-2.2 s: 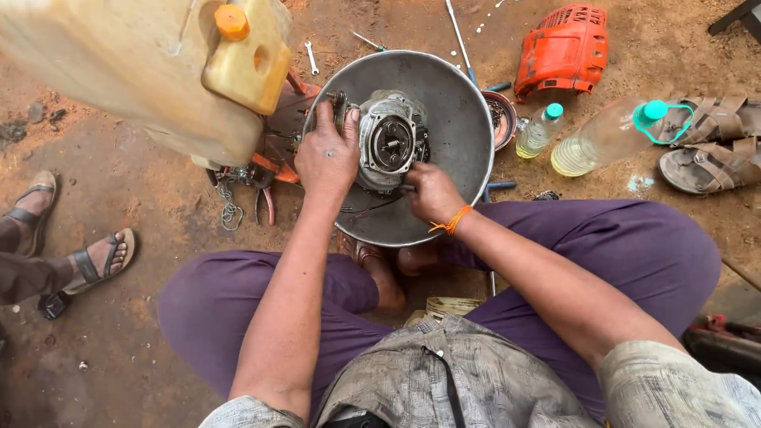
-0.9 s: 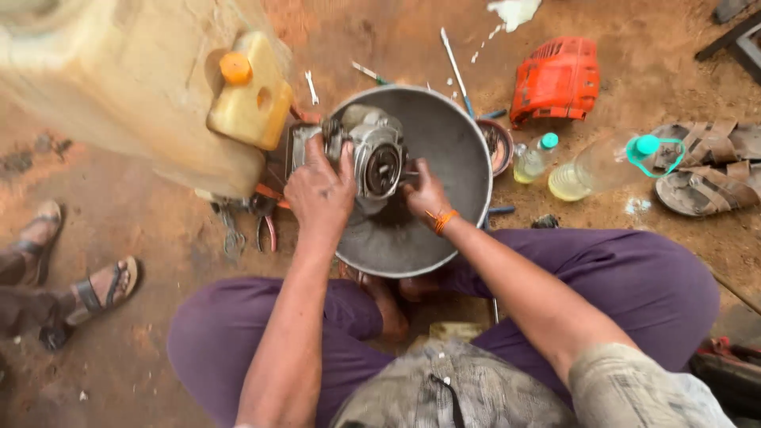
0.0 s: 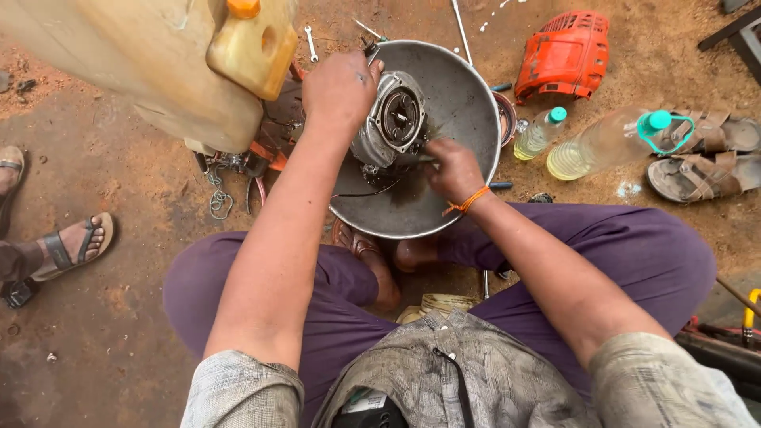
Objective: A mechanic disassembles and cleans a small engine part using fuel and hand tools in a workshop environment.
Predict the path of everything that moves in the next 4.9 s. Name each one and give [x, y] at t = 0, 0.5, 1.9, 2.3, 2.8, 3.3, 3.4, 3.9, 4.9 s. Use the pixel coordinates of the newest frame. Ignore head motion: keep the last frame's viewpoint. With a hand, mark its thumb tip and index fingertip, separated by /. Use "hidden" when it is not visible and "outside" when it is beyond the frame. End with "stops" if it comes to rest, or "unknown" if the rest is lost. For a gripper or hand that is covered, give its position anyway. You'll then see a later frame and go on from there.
small cleaning brush: [416, 158] [434, 143] [410, 167] [412, 170] [421, 149] [416, 156] [420, 160] [428, 161] [432, 154]
left hand: [382, 61]/[359, 69] [388, 52]/[366, 63] [392, 44]/[367, 46] [393, 49]/[369, 54] [392, 46]/[368, 49] [393, 46]/[371, 51] [392, 46]/[370, 51] [393, 47]/[370, 49] [392, 56]/[364, 65]
right hand: [423, 164]/[423, 153] [425, 150]/[441, 141] [413, 165]/[408, 151] [413, 166]/[406, 156] [412, 159]/[411, 151] [417, 162]/[408, 153] [419, 161]/[409, 151] [435, 177]/[430, 165] [439, 157]/[439, 143]

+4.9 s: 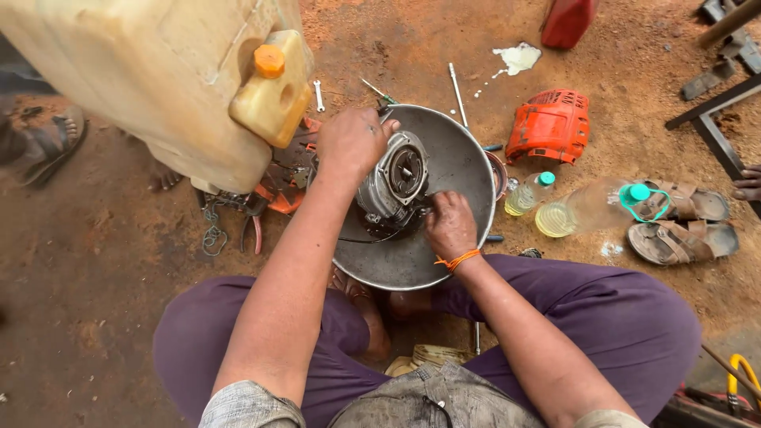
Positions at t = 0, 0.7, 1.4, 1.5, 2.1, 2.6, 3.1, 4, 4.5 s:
small grey metal engine: [391, 181] [394, 191] [390, 187] [392, 195] [378, 195] [373, 204] [387, 195] hidden hidden
small cleaning brush: [426, 208] [440, 185] [409, 195] [422, 202] [415, 174] [429, 164] [439, 155] [412, 163] hidden
left hand: [395, 124]/[368, 128] [396, 212]/[360, 111] [390, 214]/[409, 141] [390, 217]/[409, 140] [370, 202]/[359, 124] [370, 214]/[376, 133] [384, 212]/[376, 139] unknown
right hand: [432, 212]/[432, 199] [445, 192]/[436, 180] [419, 207]/[415, 198] [432, 199]/[430, 191] [420, 184]/[407, 174] [387, 189]/[366, 184] [444, 161]/[429, 156] [414, 174]/[412, 158] [374, 184]/[371, 174]

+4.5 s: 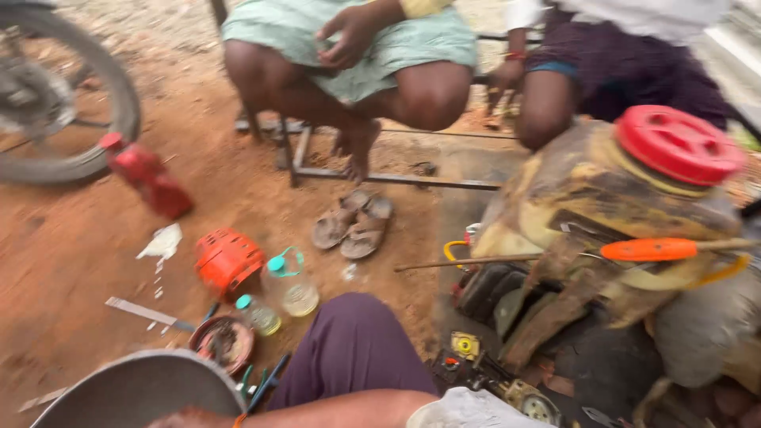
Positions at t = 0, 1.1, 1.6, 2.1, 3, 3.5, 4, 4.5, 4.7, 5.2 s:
small grey metal engine: hidden outside [138, 423] [141, 416] outside outside outside outside [136, 423] outside
small plastic fuel bottle with green cap: [258, 315] [258, 315] [258, 315] [292, 288] [158, 338] [113, 380] [118, 392] [127, 408] [132, 422] outside
right hand: outside [193, 371]/[175, 369] [333, 209]/[330, 202] [287, 320]/[307, 274] [145, 347]/[120, 352] [106, 407]/[80, 398] [116, 405]/[98, 398] [134, 409]/[116, 411] [139, 418]/[115, 426] outside

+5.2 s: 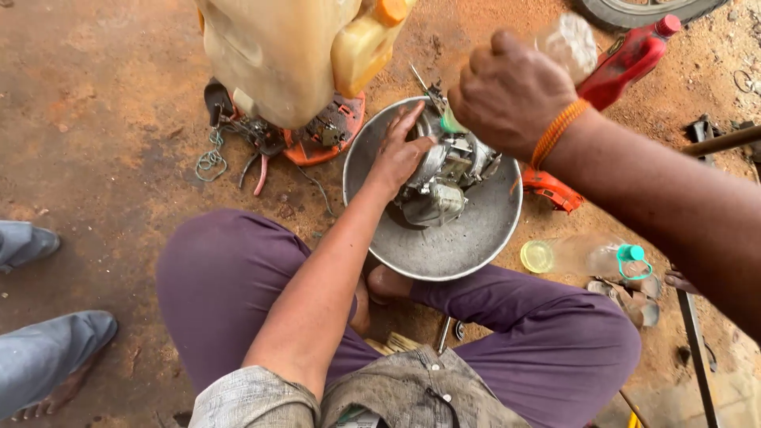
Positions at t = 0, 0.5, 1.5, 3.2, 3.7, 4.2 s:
small grey metal engine: [444, 169] [454, 168] [458, 169] [459, 202] [450, 206] [440, 210]
small plastic fuel bottle with green cap: [523, 77] [528, 84] [543, 156] hidden hidden [506, 183]
left hand: [429, 135]/[418, 101] [466, 150]/[432, 105] [462, 166]/[442, 91] [476, 175]/[477, 121] [487, 156]/[501, 138] [496, 172]/[491, 155]
right hand: [472, 104]/[495, 98] [507, 84]/[525, 90] [546, 158]/[551, 155] unknown

